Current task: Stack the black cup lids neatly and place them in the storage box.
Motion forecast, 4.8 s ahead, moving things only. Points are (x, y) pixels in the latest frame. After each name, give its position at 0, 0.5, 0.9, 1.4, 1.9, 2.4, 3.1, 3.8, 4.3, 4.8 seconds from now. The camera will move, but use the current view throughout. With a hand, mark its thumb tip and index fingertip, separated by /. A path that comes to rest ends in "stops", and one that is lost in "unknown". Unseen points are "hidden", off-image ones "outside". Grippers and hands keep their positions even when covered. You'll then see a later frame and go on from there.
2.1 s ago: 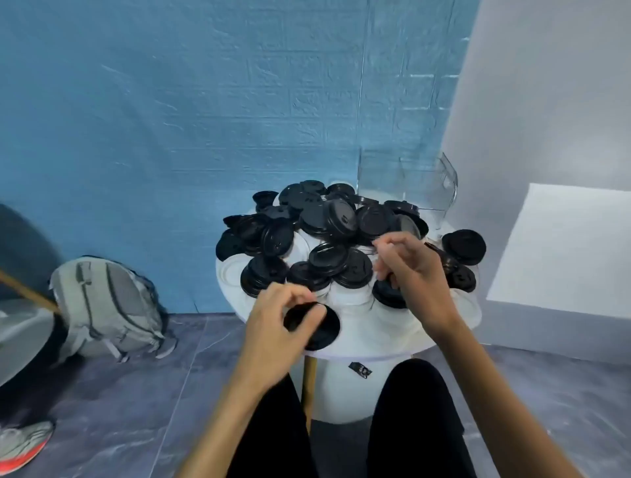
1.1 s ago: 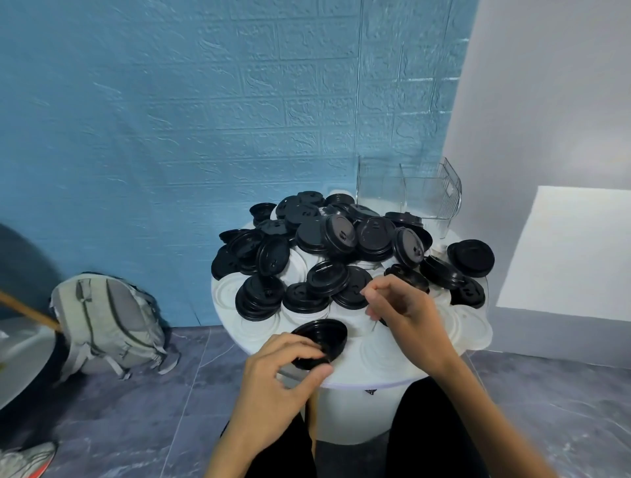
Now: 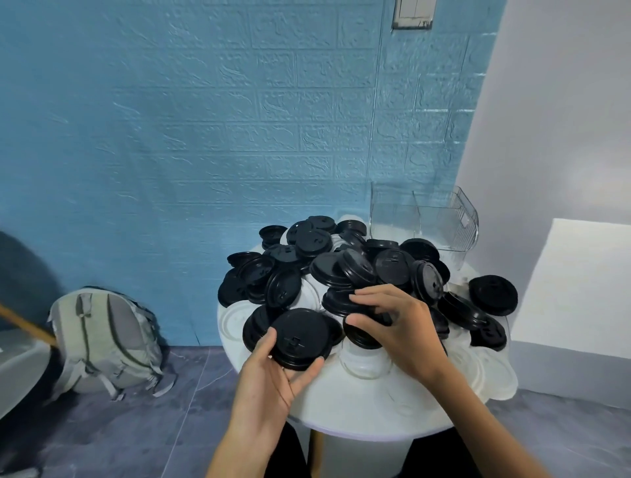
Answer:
stack of black cup lids: (300, 338) (321, 331) (326, 318) (338, 315) (350, 320) (350, 324) (334, 329) (335, 330) (343, 333) (347, 338)
black cup lid: (346, 302) (329, 297) (328, 308) hidden hidden hidden hidden hidden hidden hidden
black cup lid: (437, 323) (437, 323) (437, 323) (437, 323) (437, 323) (437, 323) (437, 323) (427, 317) (435, 323) (366, 326)
left hand: (281, 327)/(299, 317) (303, 307)/(309, 283) (357, 342)/(324, 283) (370, 352)/(335, 286) (395, 364)/(348, 274) (394, 359)/(352, 291) (374, 356)/(334, 299) (374, 359)/(334, 297) (381, 363)/(344, 300) (378, 366)/(353, 302)
right hand: (349, 319)/(349, 299) (338, 328)/(335, 304) (343, 334)/(337, 316) (354, 300)/(350, 273) (351, 304)/(341, 280) (351, 309)/(343, 282) (421, 353)/(430, 319) (401, 314)/(437, 302) (406, 332)/(434, 305) (347, 363)/(345, 313)

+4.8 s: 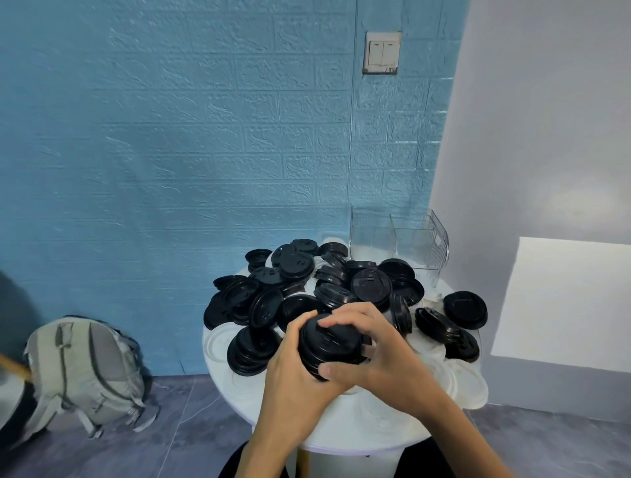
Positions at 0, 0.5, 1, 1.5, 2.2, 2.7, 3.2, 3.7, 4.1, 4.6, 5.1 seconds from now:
stack of black cup lids: (323, 352) (321, 346) (326, 347) (332, 354) (330, 386) (315, 381) (311, 375) (303, 369) (310, 362) (294, 368) (296, 369)
black cup lid: (387, 369) (387, 369) (387, 369) (376, 334) (334, 375) hidden hidden hidden hidden hidden hidden
black cup lid: (335, 295) (335, 295) (335, 295) (335, 295) (335, 295) (333, 300) (339, 300) (315, 331) (313, 344) hidden hidden
black cup lid: (353, 342) (353, 342) (353, 342) (353, 342) (353, 342) (353, 342) (353, 342) (353, 342) (353, 342) (353, 342) (353, 325)
left hand: (353, 378)/(328, 318) (360, 366)/(321, 318) (362, 373)/(325, 323) (374, 379)/(334, 323) (372, 407)/(333, 353) (357, 399)/(309, 351) (354, 393)/(305, 344) (346, 378)/(298, 333) (351, 380)/(296, 322) (334, 383)/(284, 338) (337, 384)/(287, 338)
right hand: (322, 374)/(321, 328) (342, 353)/(340, 310) (384, 392)/(396, 333) (373, 367)/(375, 319) (334, 414)/(327, 365) (333, 293)/(341, 277) (323, 293)/(333, 285) (321, 359)/(324, 328) (320, 377)/(315, 348) (336, 345)/(342, 309) (335, 339)/(342, 312)

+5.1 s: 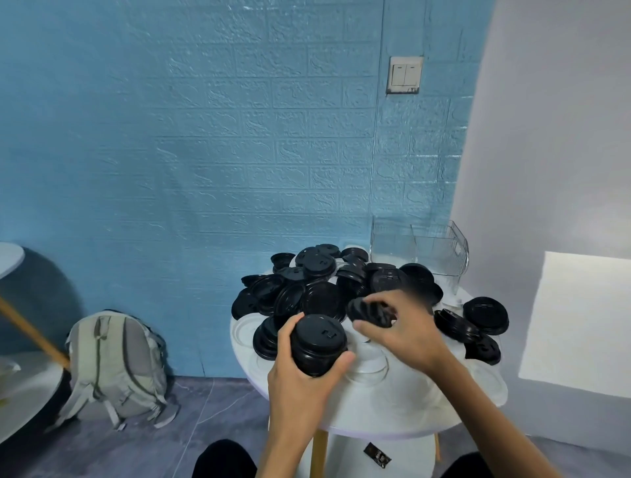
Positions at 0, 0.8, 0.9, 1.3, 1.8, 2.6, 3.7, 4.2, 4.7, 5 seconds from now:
stack of black cup lids: (318, 345) (327, 346) (327, 347) (328, 344) (321, 340) (326, 346) (340, 350) (344, 350) (334, 351) (333, 350)
black cup lid: (372, 312) (330, 328) (329, 331) (327, 332) hidden hidden hidden hidden hidden hidden
black cup lid: (420, 312) (420, 312) (420, 312) (420, 312) (420, 312) (420, 312) (420, 308) (367, 305) (338, 336) (335, 340)
left hand: (356, 363)/(311, 317) (360, 359)/(311, 309) (358, 359)/(308, 308) (360, 361)/(318, 312) (356, 353)/(321, 313) (364, 360)/(327, 313) (376, 369)/(343, 326) (382, 367)/(337, 308) (366, 371)/(325, 313) (364, 369)/(328, 313)
right hand: (355, 325)/(362, 302) (320, 346)/(318, 315) (318, 348)/(318, 317) (319, 353)/(319, 321) (321, 327)/(316, 317) (324, 345)/(323, 312) (407, 328)/(415, 290) (355, 343)/(354, 289) (324, 373)/(315, 312) (326, 353)/(318, 318)

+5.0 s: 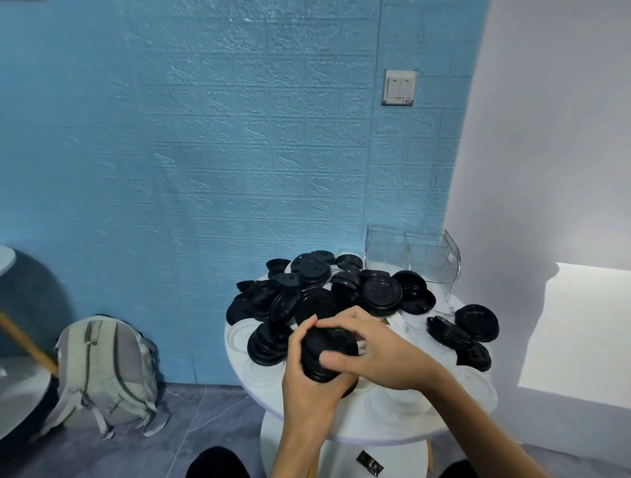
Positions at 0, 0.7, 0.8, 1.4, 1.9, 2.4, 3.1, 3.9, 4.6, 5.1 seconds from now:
stack of black cup lids: (327, 356) (329, 358) (327, 361) (299, 360) (293, 358) (297, 357) (306, 353) (307, 353) (272, 358) (267, 359)
black cup lid: (315, 305) (315, 305) (315, 305) (315, 305) (311, 307) (323, 317) (307, 331) (308, 344) hidden hidden
left hand: (357, 375)/(323, 319) (369, 379)/(334, 330) (362, 380)/(332, 336) (334, 375)/(298, 333) (329, 372)/(292, 330) (332, 371)/(296, 332) (340, 359)/(286, 307) (349, 378)/(304, 327) (313, 376)/(266, 332) (301, 381)/(258, 334)
right hand: (320, 358)/(313, 324) (333, 340)/(321, 325) (330, 342)/(319, 328) (290, 322)/(311, 270) (296, 318)/(312, 287) (333, 302)/(330, 296) (343, 335)/(321, 315) (340, 351)/(319, 350) (312, 351)/(319, 329) (298, 343)/(310, 344)

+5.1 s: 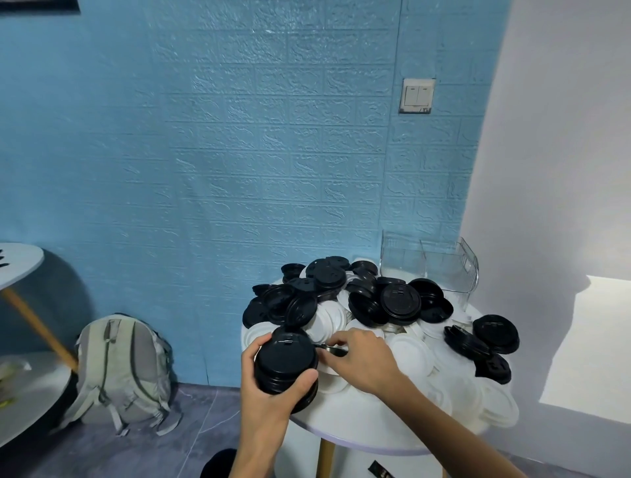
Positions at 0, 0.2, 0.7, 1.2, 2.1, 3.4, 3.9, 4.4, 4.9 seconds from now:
stack of black cup lids: (286, 363) (286, 362) (300, 363) (304, 362) (303, 366) (250, 372) (254, 372) (283, 354) (320, 358)
black cup lid: (332, 349) (334, 346) (320, 331) (309, 343) (305, 355) hidden hidden hidden hidden
black cup lid: (301, 310) (301, 310) (301, 310) (301, 310) hidden (297, 312) (303, 311) (321, 314) (330, 336)
left hand: (320, 386)/(277, 337) (320, 385)/(277, 336) (330, 375)/(293, 332) (332, 380)/(298, 330) (335, 381)/(303, 341) (284, 382)/(246, 347) (288, 382)/(250, 346) (314, 368)/(281, 329) (362, 385)/(324, 325)
right hand: (315, 348)/(326, 350) (318, 345)/(327, 347) (316, 336)/(332, 295) (304, 366)/(300, 336) (300, 381)/(299, 357) (286, 329)/(303, 283) (294, 327)/(302, 308) (321, 345)/(318, 287) (339, 364)/(313, 312)

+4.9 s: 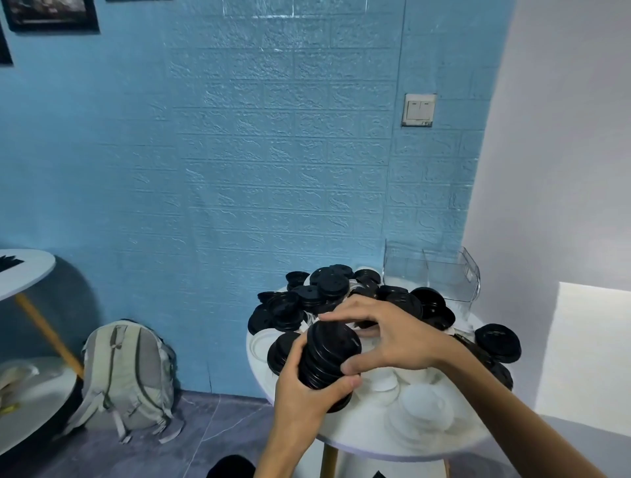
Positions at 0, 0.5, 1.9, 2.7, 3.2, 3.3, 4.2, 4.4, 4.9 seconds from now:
stack of black cup lids: (324, 363) (333, 363) (368, 370) (383, 376) (383, 377) (383, 378) (370, 367) (370, 364) (370, 360)
black cup lid: (468, 352) (468, 352) (468, 352) (467, 346) (455, 343) (456, 341) (381, 340) (380, 343) (375, 342)
left hand: (365, 390)/(328, 330) (365, 388)/(329, 322) (394, 382)/(364, 339) (410, 396)/(382, 345) (411, 397)/(382, 344) (409, 396)/(381, 345) (404, 379)/(367, 330) (395, 379)/(365, 330) (404, 376)/(362, 325)
right hand: (343, 368)/(318, 318) (331, 370)/(327, 326) (387, 340)/(380, 315) (450, 347)/(457, 336) (440, 354)/(442, 324) (443, 348)/(445, 319) (372, 368)/(365, 314) (369, 367)/(362, 319) (380, 328)/(361, 317)

